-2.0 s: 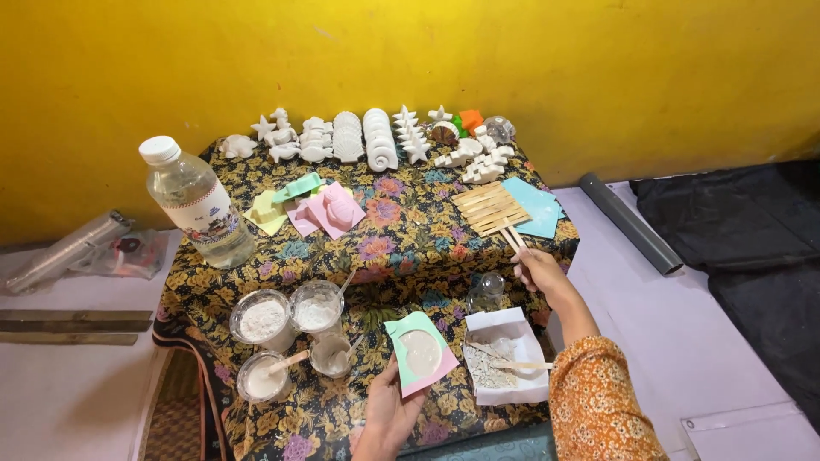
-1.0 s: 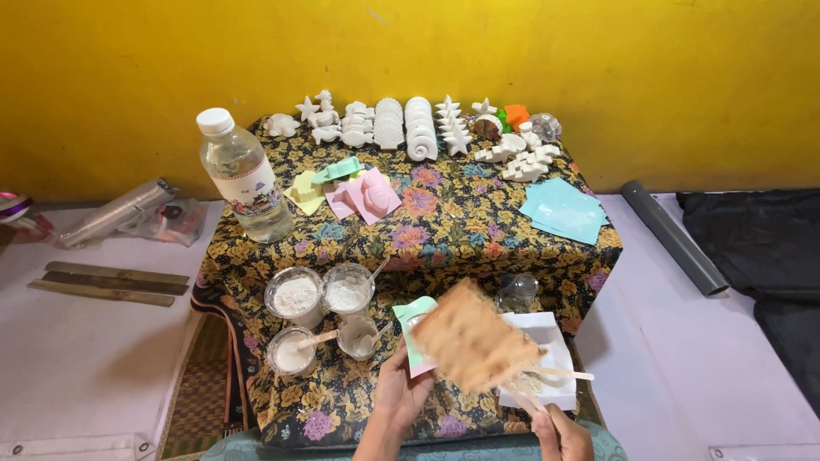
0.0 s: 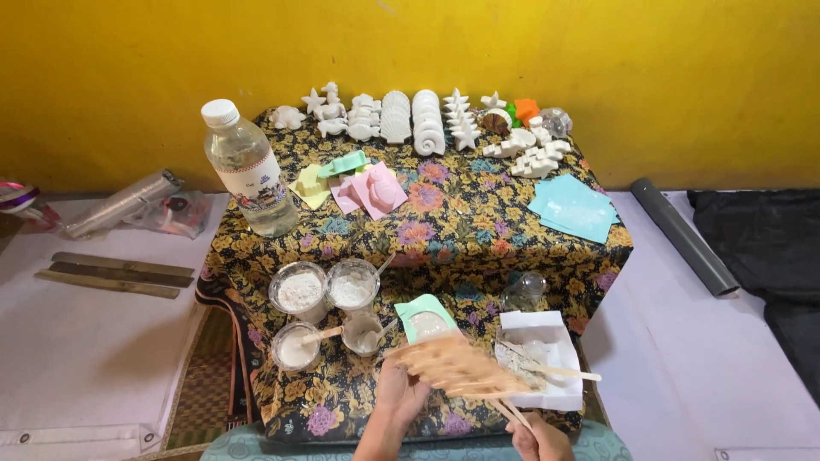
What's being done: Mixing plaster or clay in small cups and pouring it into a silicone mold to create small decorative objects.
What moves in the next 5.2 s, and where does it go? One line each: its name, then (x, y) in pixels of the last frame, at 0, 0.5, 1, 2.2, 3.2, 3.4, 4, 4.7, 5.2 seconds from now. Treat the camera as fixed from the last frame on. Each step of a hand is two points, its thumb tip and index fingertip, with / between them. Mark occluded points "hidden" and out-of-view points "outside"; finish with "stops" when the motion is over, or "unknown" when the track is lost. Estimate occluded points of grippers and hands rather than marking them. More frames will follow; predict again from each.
wooden popsicle-stick hand fan: (457, 366) (471, 363) (486, 376) (526, 336) (520, 333) (559, 317) (463, 379) (466, 381) (481, 371)
left hand: (414, 346)/(422, 347) (407, 346)/(426, 337) (409, 343)/(419, 332) (405, 343)/(416, 333) (407, 336)/(419, 327) (407, 337)/(419, 326) (410, 332)/(423, 322) (404, 335)/(416, 326) (405, 339)/(418, 327)
right hand: (517, 416)/(514, 432) (528, 418)/(508, 429) (523, 435)/(508, 410) (542, 426)/(511, 431) (528, 427)/(517, 413) (546, 413)/(535, 421) (515, 430)/(507, 420) (512, 440)/(506, 424) (522, 428)/(509, 415)

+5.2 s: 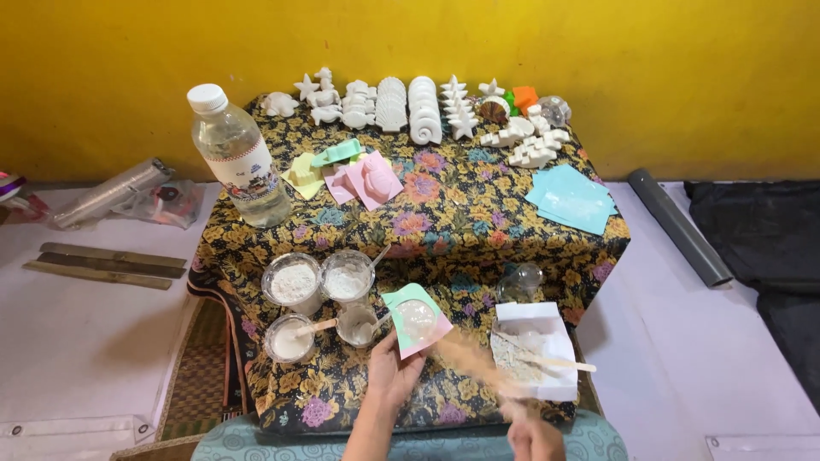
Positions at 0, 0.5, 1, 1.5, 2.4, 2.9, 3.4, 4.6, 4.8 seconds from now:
wooden popsicle-stick hand fan: (477, 364) (485, 337) (480, 331) (465, 359) (553, 320) (550, 327) (547, 327) (482, 337) (519, 322)
right hand: (516, 421)/(504, 407) (518, 414)/(501, 411) (501, 421)/(494, 413) (513, 431)/(494, 416) (523, 421)/(511, 408) (519, 419)/(507, 402) (523, 421)/(510, 407) (515, 429)/(510, 411) (589, 404)/(582, 381)

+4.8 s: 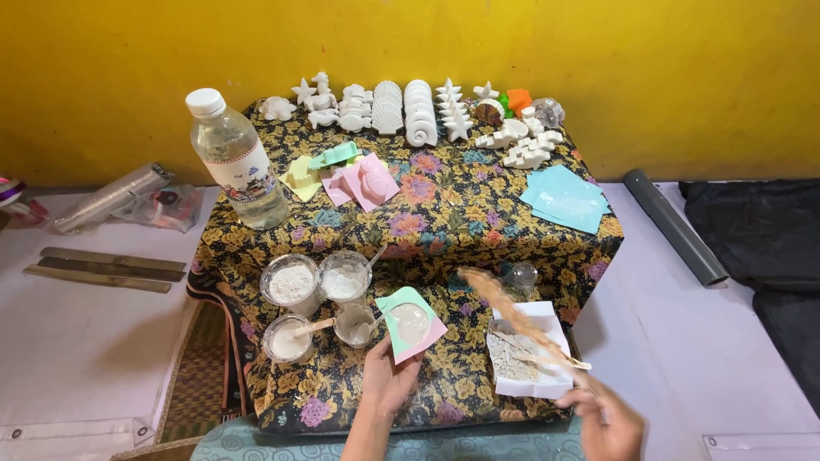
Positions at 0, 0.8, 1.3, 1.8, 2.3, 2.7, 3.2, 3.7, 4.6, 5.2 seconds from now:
wooden popsicle-stick hand fan: (512, 316) (518, 356) (508, 328) (499, 311) (493, 301) (488, 299) (482, 323) (479, 332) (498, 328) (496, 309)
green and pink silicone mold with plaster: (410, 324) (411, 328) (415, 327) (416, 327) (418, 327) (417, 329) (416, 332) (416, 321) (428, 320) (427, 326)
left hand: (393, 333)/(406, 323) (394, 335)/(405, 325) (397, 336)/(409, 328) (397, 336)/(410, 327) (399, 336)/(410, 326) (399, 337)/(410, 328) (398, 338)/(411, 328) (400, 322)/(419, 311) (412, 329)/(427, 321) (409, 337)/(416, 326)
right hand: (581, 395)/(574, 373) (592, 332)/(580, 326) (597, 297)/(594, 293) (580, 281)/(579, 276) (569, 277)/(570, 275) (557, 273)/(558, 271) (553, 275)/(562, 276) (558, 301)/(566, 302) (572, 289)/(578, 286) (576, 280)/(584, 281)

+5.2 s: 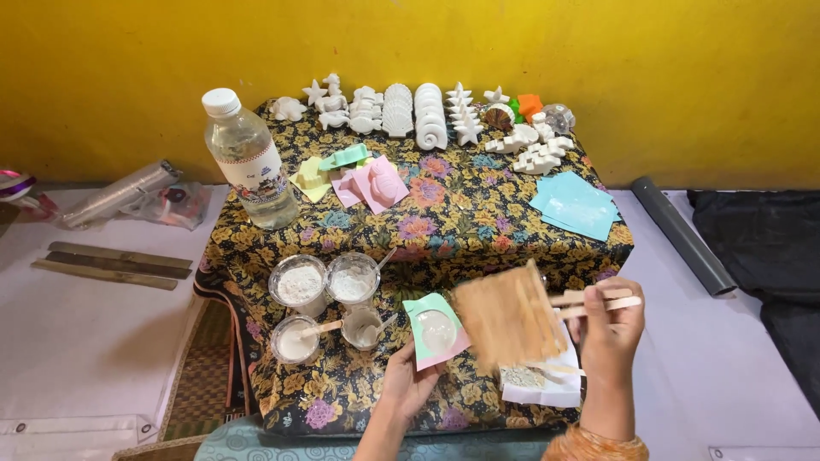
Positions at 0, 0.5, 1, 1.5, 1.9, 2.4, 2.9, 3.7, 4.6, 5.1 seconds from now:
wooden popsicle-stick hand fan: (509, 316) (505, 321) (503, 323) (513, 315) (513, 316) (498, 331) (506, 353) (495, 340) (495, 349) (498, 320)
right hand: (590, 289)/(599, 290) (589, 293)/(597, 293) (582, 292)/(592, 296) (580, 295)/(590, 300) (578, 299)/(589, 303) (574, 300)/(585, 303) (574, 302)/(582, 306) (569, 303)/(578, 307) stops

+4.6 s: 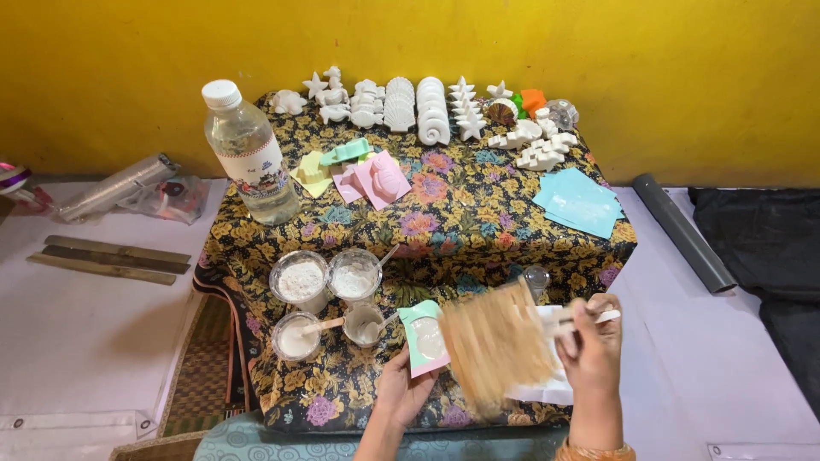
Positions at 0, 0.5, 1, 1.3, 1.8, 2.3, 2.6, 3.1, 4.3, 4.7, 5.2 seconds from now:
wooden popsicle-stick hand fan: (498, 346) (502, 317) (494, 325) (495, 348) (500, 344) (499, 339) (499, 325) (500, 323) (525, 288) (518, 313) (534, 284)
green and pink silicone mold with plaster: (427, 337) (431, 335) (429, 336) (426, 335) (425, 335) (426, 336) (429, 337) (427, 336) (430, 331) (436, 322) (437, 314)
left hand: (410, 344)/(421, 332) (409, 343)/(421, 332) (411, 344)/(422, 334) (410, 342)/(421, 330) (410, 344)/(421, 332) (409, 344)/(421, 333) (410, 344)/(420, 332) (408, 343)/(419, 333) (411, 340)/(423, 331) (417, 332)/(423, 319) (419, 324)/(427, 312)
right hand: (575, 304)/(586, 310) (570, 305)/(581, 310) (575, 308)/(586, 312) (569, 309)/(581, 312) (576, 309)/(585, 314) (577, 309)/(587, 313) (579, 308)/(589, 311) (579, 306)/(591, 312) (585, 329)/(586, 335) (604, 334)/(610, 339) (613, 320)/(617, 324)

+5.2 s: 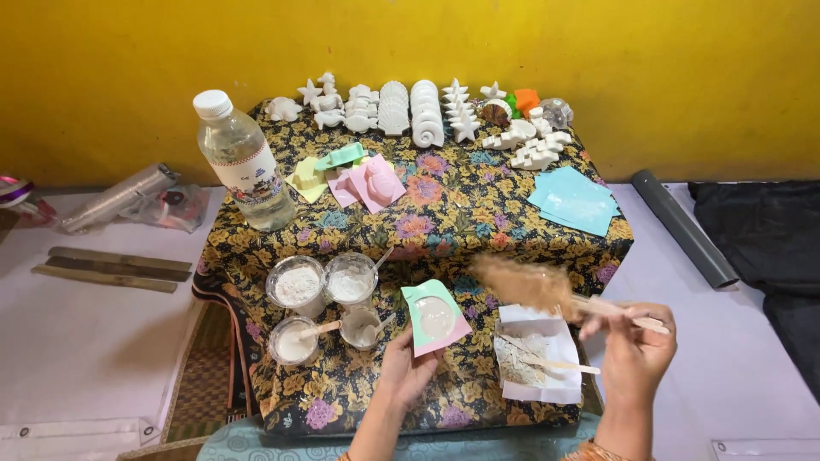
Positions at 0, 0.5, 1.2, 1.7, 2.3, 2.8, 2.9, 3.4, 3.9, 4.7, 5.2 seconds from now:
wooden popsicle-stick hand fan: (527, 284) (522, 283) (512, 302) (508, 345) (507, 308) (541, 303) (517, 340) (505, 347) (537, 299) (488, 364) (485, 342)
right hand: (606, 318)/(610, 321) (605, 312)/(611, 315) (603, 314)/(613, 321) (599, 311)/(605, 320) (602, 308)/(603, 313) (604, 340)/(609, 332) (605, 346)/(609, 341) (607, 341)/(608, 337) (599, 331)/(598, 329) (597, 336)/(597, 329) (592, 329)/(591, 333)

